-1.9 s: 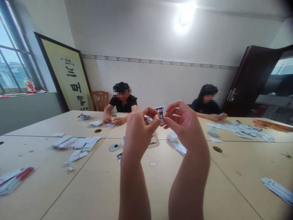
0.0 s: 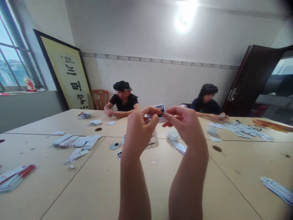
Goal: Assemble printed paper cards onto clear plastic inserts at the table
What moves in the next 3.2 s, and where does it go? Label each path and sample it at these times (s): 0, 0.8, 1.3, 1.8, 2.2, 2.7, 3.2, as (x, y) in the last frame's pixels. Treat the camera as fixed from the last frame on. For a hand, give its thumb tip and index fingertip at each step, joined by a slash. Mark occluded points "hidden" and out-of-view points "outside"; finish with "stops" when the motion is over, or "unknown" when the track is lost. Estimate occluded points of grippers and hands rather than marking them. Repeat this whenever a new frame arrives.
black printed sticker label: (159, 110) (160, 111) (161, 111) (159, 112) (157, 112) (161, 117) (164, 113)
left hand: (157, 116)/(161, 116) (164, 114)/(160, 118) (164, 114)/(161, 116) (157, 112)/(155, 116) (155, 111)/(151, 115) (164, 114)/(160, 114) (163, 113)/(163, 114)
right hand: (163, 114)/(162, 116) (162, 115)/(163, 118) (164, 115)/(166, 119) (167, 114)/(169, 119) (162, 120)/(164, 124) (166, 112)/(170, 123) (170, 111)/(172, 121)

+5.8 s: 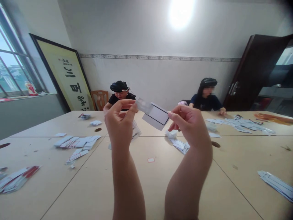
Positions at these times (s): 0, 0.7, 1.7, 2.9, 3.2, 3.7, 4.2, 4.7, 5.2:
black printed sticker label: (144, 106) (141, 103) (114, 117) hidden hidden (151, 150) (152, 148) (153, 150) (158, 138)
white sticker backing sheet: (156, 116) (160, 116) (142, 138) (178, 141) (182, 145) (180, 145) stops
clear plastic case of small bits: (135, 131) (126, 137) (98, 149) hidden hidden hidden hidden (148, 154) (143, 152)
left hand: (136, 105)/(135, 103) (128, 103)/(131, 105) (107, 115)/(107, 117) unknown
right hand: (169, 114)/(172, 121) (174, 111)/(175, 116) (164, 141)/(169, 143) (184, 144)/(184, 147) (187, 145)/(188, 147) (170, 148)/(169, 154) (153, 148)/(154, 153) (155, 149)/(155, 152) (151, 152)/(159, 140)

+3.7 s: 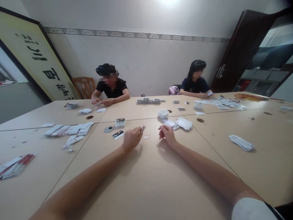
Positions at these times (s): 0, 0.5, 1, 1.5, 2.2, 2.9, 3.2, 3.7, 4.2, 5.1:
black printed sticker label: (144, 128) (144, 127) (146, 128) (150, 118) (152, 119) (152, 119) (153, 119) (153, 121) stops
left hand: (142, 129)/(140, 133) (145, 132)/(143, 135) (146, 133)/(143, 134) (129, 123)/(133, 124) (143, 128)/(142, 126) (146, 130)/(145, 125) (146, 129)/(148, 127) (144, 133)/(146, 134) (143, 135)/(143, 137) (141, 135)/(143, 136)
right hand: (161, 125)/(159, 130) (146, 127)/(146, 131) (147, 127)/(147, 130) (144, 130)/(151, 120) (146, 129)/(152, 121) (147, 128)/(154, 121) (148, 126)/(153, 121) (146, 128)/(153, 123) stops

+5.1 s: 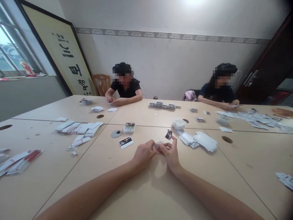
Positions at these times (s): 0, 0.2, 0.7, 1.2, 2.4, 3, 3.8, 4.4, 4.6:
black printed sticker label: (169, 134) (169, 133) (168, 131) (167, 131) (169, 130) (167, 130) stops
clear plastic case of small bits: (158, 147) (158, 145) (159, 143) (159, 144) (162, 142) (160, 140) (161, 140) (159, 140) (158, 141)
left hand: (153, 148)/(154, 150) (156, 146)/(156, 149) (158, 145)/(159, 146) (156, 142)/(158, 145) (148, 139)/(152, 140) (152, 140)/(153, 139) (158, 147)/(160, 139) (154, 141)/(153, 134) (154, 140)/(153, 135)
right hand: (160, 142)/(168, 135) (161, 141)/(169, 134) (162, 139)/(168, 133) (163, 139)/(167, 131) (168, 136)/(168, 133) (165, 136)/(166, 133) (165, 137)/(165, 133) (161, 141)/(166, 131) (159, 143)/(166, 131)

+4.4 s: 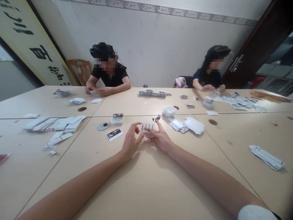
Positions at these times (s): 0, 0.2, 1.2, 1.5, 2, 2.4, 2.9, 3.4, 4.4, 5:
black printed sticker label: (157, 118) (155, 117) (154, 129) (149, 133) stops
clear plastic case of small bits: (148, 130) (147, 131) (145, 131) (144, 133) (145, 137) (145, 137) (147, 138) stops
left hand: (144, 132)/(141, 124) (143, 130)/(142, 126) (145, 129)/(144, 128) (145, 130)/(141, 125) (145, 132)/(146, 134) (148, 133)/(148, 135) (148, 134)/(146, 138) (147, 134)/(148, 136) (146, 140)/(150, 136) (146, 140)/(151, 135)
right hand: (150, 131)/(156, 120) (148, 133)/(156, 120) (154, 129)/(157, 134) (149, 135)/(153, 138) (146, 138)/(149, 137) (148, 135)/(150, 137) (149, 131)/(150, 136) (148, 132)/(151, 133) (150, 132)/(152, 134) (150, 131)/(152, 134)

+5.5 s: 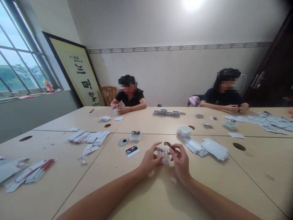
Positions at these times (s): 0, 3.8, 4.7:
black printed sticker label: (169, 145) (178, 140) (168, 149)
left hand: (163, 157)/(161, 143) (171, 129)/(163, 93) (164, 153)/(160, 149)
right hand: (171, 148)/(172, 147) (171, 151)/(179, 141) (170, 149)/(172, 150)

